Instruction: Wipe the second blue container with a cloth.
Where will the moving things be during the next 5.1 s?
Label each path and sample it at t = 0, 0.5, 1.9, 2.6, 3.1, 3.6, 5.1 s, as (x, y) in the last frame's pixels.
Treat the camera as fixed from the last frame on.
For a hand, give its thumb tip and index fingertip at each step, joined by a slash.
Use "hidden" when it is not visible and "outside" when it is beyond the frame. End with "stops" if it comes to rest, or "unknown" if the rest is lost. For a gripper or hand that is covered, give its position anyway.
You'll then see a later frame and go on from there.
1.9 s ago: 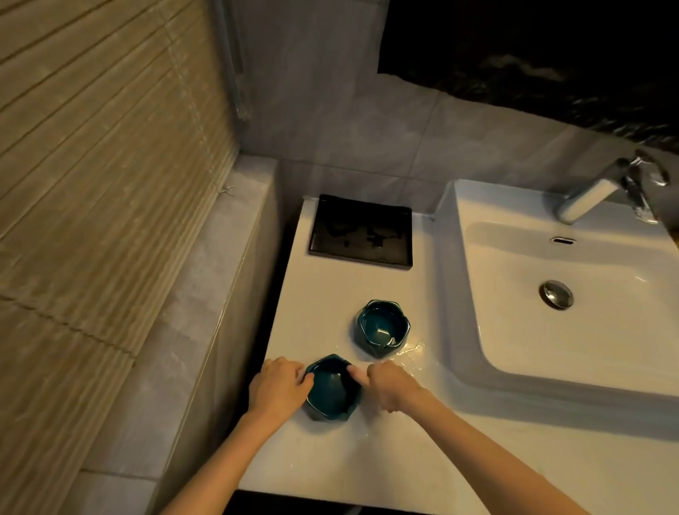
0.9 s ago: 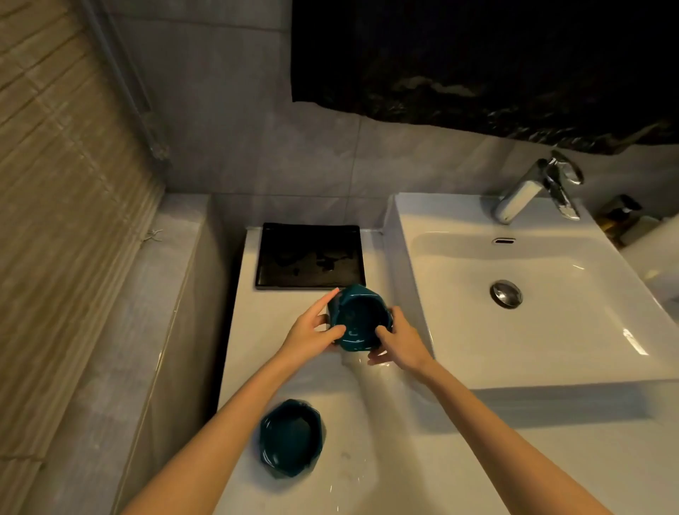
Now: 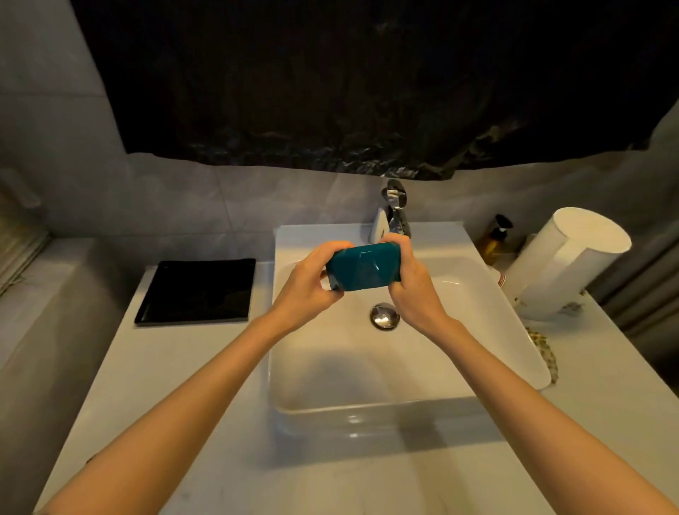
teal faceted ceramic container: (364, 267) (389, 268) (408, 297) (388, 301) (388, 290) (387, 289) (386, 278)
yellow-brown checkered cloth: (543, 354) (543, 354) (520, 309) (412, 306) (415, 298) (409, 297) (392, 332)
left hand: (351, 286)/(354, 248) (380, 285)/(379, 246) (403, 294)/(402, 285) (385, 293)/(383, 277) (388, 282)/(384, 262) (384, 278)/(387, 264) (379, 276)/(377, 252)
right hand: (382, 270)/(379, 241) (413, 264)/(403, 251) (531, 287)/(527, 276) (395, 297)/(385, 287) (399, 292)/(389, 282) (400, 290)/(376, 285) (383, 312)/(381, 304)

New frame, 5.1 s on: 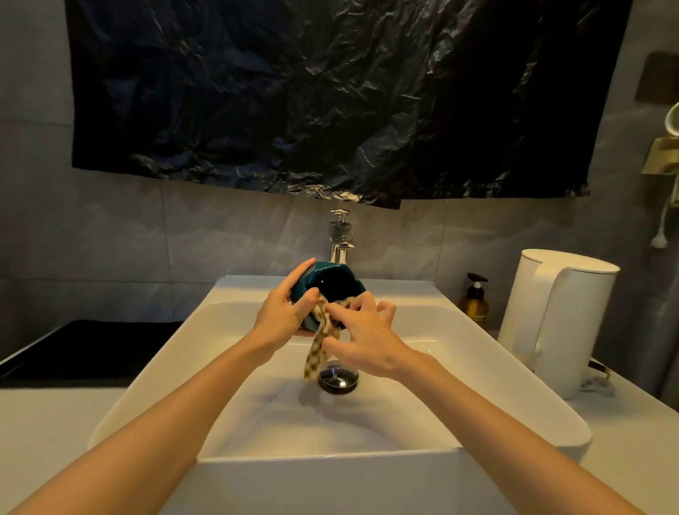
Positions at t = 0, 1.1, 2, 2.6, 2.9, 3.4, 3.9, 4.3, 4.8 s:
teal faceted ceramic container: (327, 293) (334, 317) (326, 296) (337, 301) (335, 300) (339, 320) (336, 322) (340, 311) (340, 318)
yellow-brown checkered cloth: (321, 336) (356, 338) (352, 332) (348, 341) (352, 327) (356, 329) (354, 335) (360, 330) (354, 312)
left hand: (316, 286)/(315, 259) (330, 297)/(335, 284) (317, 289)/(311, 260) (329, 297)/(324, 261) (328, 295)/(323, 260) (333, 310)/(333, 276) (329, 306)/(332, 283) (349, 304)/(331, 265) (339, 305)/(339, 278)
right hand: (319, 331)/(319, 323) (337, 318)/(325, 305) (337, 307)/(357, 285) (345, 319)/(354, 310) (354, 312)/(359, 295) (359, 312)/(358, 277) (361, 320)/(364, 291) (364, 310)/(359, 302) (362, 311)/(363, 272)

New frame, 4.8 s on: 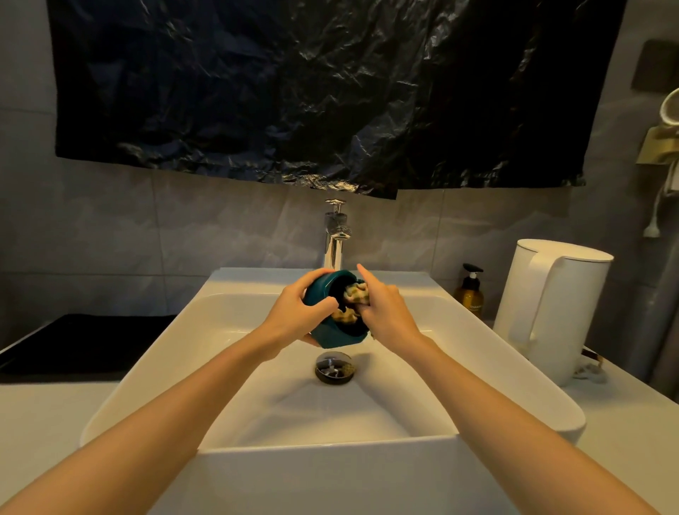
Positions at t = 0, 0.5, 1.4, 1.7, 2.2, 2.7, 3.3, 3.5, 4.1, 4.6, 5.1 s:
teal faceted ceramic container: (336, 309) (333, 315) (340, 336) (337, 325) (338, 335) (332, 306) (330, 317) (336, 329) (331, 319) (357, 288) (344, 282)
yellow-brown checkered cloth: (351, 303) (354, 322) (354, 318) (363, 332) (354, 321) (350, 341) (353, 320) (356, 324) (356, 343) (371, 290) (357, 296)
left hand: (336, 296)/(336, 268) (330, 298)/(331, 279) (330, 310)/(343, 295) (340, 301)/(329, 287) (339, 320)/(344, 291) (330, 298)/(322, 269) (326, 299)/(325, 281) (333, 314)/(337, 290) (326, 305)/(329, 280) (325, 280)/(328, 301) (326, 264)/(335, 272)
right hand: (358, 302)/(360, 263) (354, 310)/(345, 305) (355, 311)/(338, 294) (358, 309)/(353, 314) (357, 310)/(349, 304) (354, 314)/(349, 314) (339, 298)/(334, 307) (351, 309)/(346, 301) (340, 326)/(334, 319) (381, 295)/(385, 268) (357, 294)/(366, 259)

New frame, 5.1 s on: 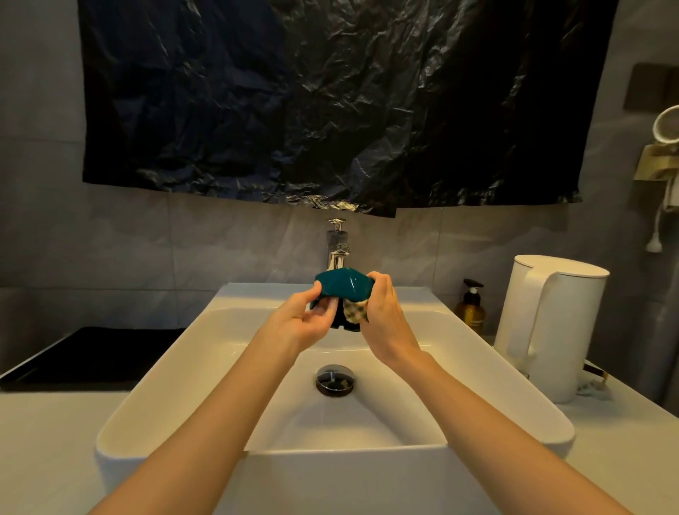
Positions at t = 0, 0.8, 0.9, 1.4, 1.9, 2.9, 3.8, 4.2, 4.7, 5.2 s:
teal faceted ceramic container: (343, 297) (320, 309) (321, 309) (311, 306) (312, 315) (319, 319) (333, 335) (336, 335) (350, 312) (356, 314)
yellow-brown checkered cloth: (355, 310) (362, 334) (360, 330) (344, 320) (341, 326) (342, 331) (350, 321) (354, 318) (376, 324) (374, 328)
left hand: (325, 280)/(334, 287) (314, 286)/(313, 291) (311, 285)/(312, 290) (304, 281)/(305, 287) (311, 292)/(315, 297) (316, 297)/(319, 300) (341, 309)/(347, 310) (346, 314)/(353, 308) (350, 309)/(359, 296) (352, 305)/(361, 297)
right hand: (356, 308)/(364, 275) (346, 314)/(347, 301) (339, 308)/(342, 292) (329, 311)/(322, 290) (331, 319)/(316, 304) (329, 326)/(319, 310) (336, 303)/(329, 292) (337, 300)/(330, 291) (370, 272)/(347, 292) (347, 278)/(361, 277)

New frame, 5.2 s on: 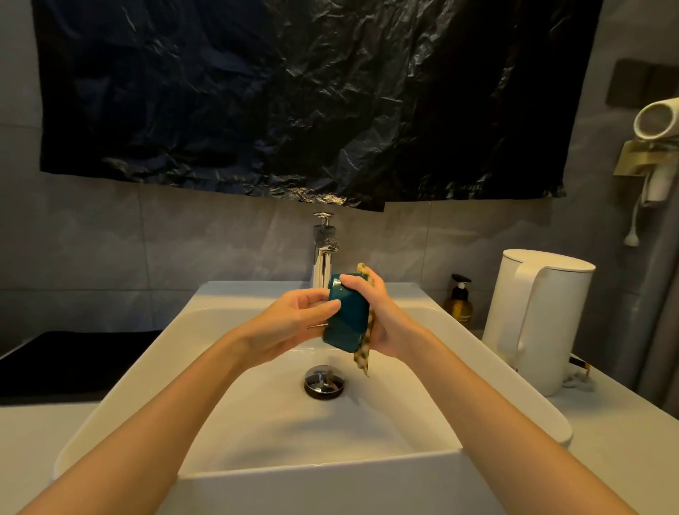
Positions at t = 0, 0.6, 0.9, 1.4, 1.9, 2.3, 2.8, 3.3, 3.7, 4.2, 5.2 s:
teal faceted ceramic container: (346, 313) (312, 323) (326, 328) (325, 325) (338, 319) (343, 308) (336, 305) (330, 323) (325, 324) (348, 317) (320, 302)
yellow-brown checkered cloth: (365, 327) (329, 298) (334, 289) (335, 297) (362, 325) (357, 348) (358, 338) (340, 284) (323, 286) (376, 329) (331, 275)
left hand: (343, 304)/(351, 295) (329, 314)/(328, 300) (339, 326)/(336, 309) (338, 333)/(337, 305) (343, 335)/(343, 302) (347, 339)/(351, 298) (338, 305)/(337, 285) (344, 317)/(343, 303) (338, 317)/(339, 302) (350, 330)/(353, 304) (330, 300)/(330, 283)
right hand: (336, 275)/(350, 274) (320, 306)/(311, 295) (332, 290)/(318, 279) (333, 298)/(319, 292) (357, 276)/(342, 279) (347, 268)/(322, 297) (342, 270)/(340, 267) (335, 280)/(325, 274) (320, 288)/(306, 282) (353, 274)/(336, 297) (334, 277)/(322, 270)

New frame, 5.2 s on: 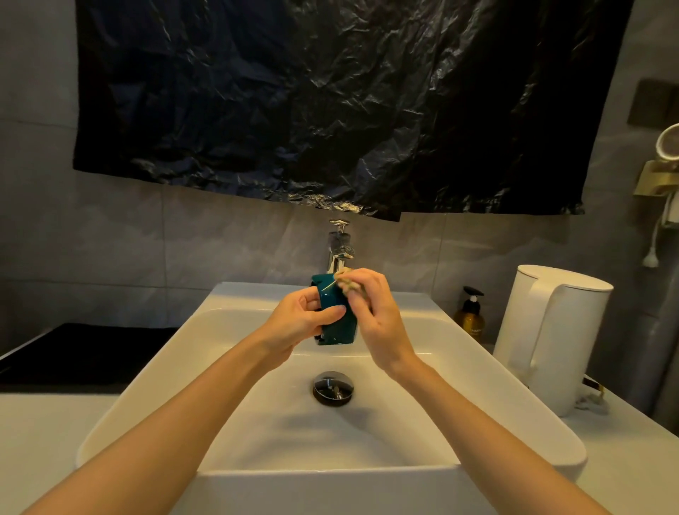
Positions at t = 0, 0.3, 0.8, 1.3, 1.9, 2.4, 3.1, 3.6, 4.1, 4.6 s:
teal faceted ceramic container: (334, 309) (343, 330) (353, 324) (362, 318) (353, 319) (348, 328) (355, 320) (334, 304) (323, 300) (323, 311)
yellow-brown checkered cloth: (347, 282) (353, 296) (378, 323) (388, 340) (376, 323) (367, 331) (390, 337) (384, 305) (368, 323) (373, 326)
left hand: (345, 307)/(344, 290) (359, 325)/(359, 310) (365, 335)/(364, 311) (365, 341)/(373, 316) (357, 311)/(356, 299) (360, 322)/(362, 308) (360, 315)/(363, 298) (333, 292)/(340, 278) (326, 282)/(330, 276) (328, 288)/(334, 284)
right hand: (350, 285)/(338, 277) (345, 287)/(334, 284) (361, 280)/(350, 283) (368, 274)/(347, 299) (347, 282)/(357, 271) (357, 274)/(346, 283) (380, 278)/(361, 292) (389, 277)/(400, 259) (347, 294)/(359, 263) (354, 295)/(343, 277)

